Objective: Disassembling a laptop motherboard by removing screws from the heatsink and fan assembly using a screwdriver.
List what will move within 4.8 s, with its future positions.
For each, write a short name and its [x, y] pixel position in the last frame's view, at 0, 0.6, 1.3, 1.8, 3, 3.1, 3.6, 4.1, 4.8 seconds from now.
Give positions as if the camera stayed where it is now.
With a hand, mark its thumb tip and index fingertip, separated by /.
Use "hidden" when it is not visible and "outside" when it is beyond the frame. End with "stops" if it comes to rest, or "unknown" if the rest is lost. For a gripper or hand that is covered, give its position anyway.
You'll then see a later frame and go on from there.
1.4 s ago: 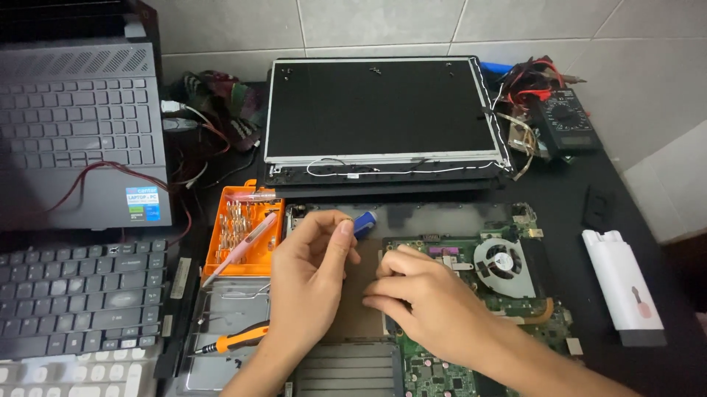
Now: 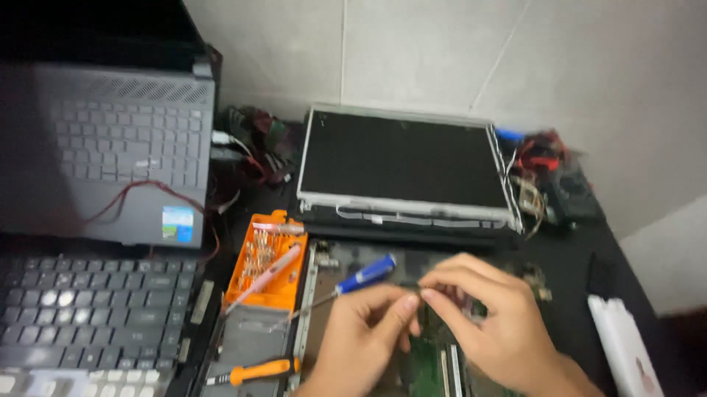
small metal screw: [420, 289] [421, 159] [404, 141] [410, 153] stops
left hand: [418, 300]/[416, 328] [417, 306]/[421, 311] [417, 308]/[418, 315] [417, 306]/[416, 313] [408, 296]/[409, 290] [403, 290]/[406, 279] [387, 296]/[383, 266] stops
right hand: [426, 292]/[424, 292] [425, 162]/[421, 164] [407, 142]/[403, 140] [419, 144]/[411, 138] [522, 269]/[513, 260] [544, 288]/[532, 275] [556, 312]/[547, 287] [520, 361]/[494, 298] [522, 357]/[498, 291]

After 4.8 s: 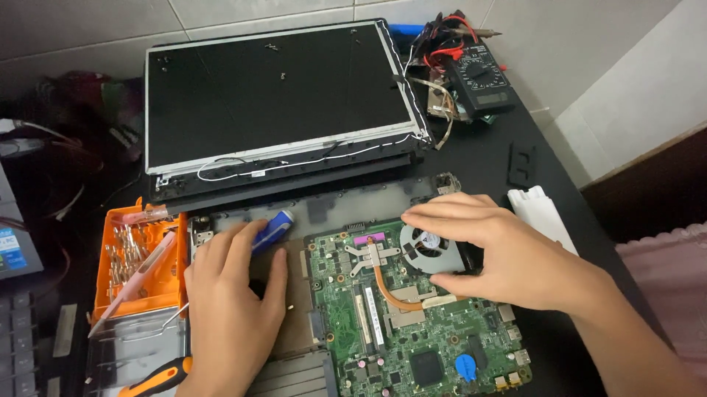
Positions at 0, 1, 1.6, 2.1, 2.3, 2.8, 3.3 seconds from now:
left hand: [281, 255]/[263, 224] [280, 254]/[268, 225] [355, 302]/[347, 271] [423, 356]/[391, 296] [414, 323]/[408, 300] [418, 330]/[411, 304] [416, 330]/[410, 307]
right hand: [435, 280]/[401, 217] [403, 279]/[408, 279] [398, 281]/[401, 281] [402, 279]/[403, 277] stops

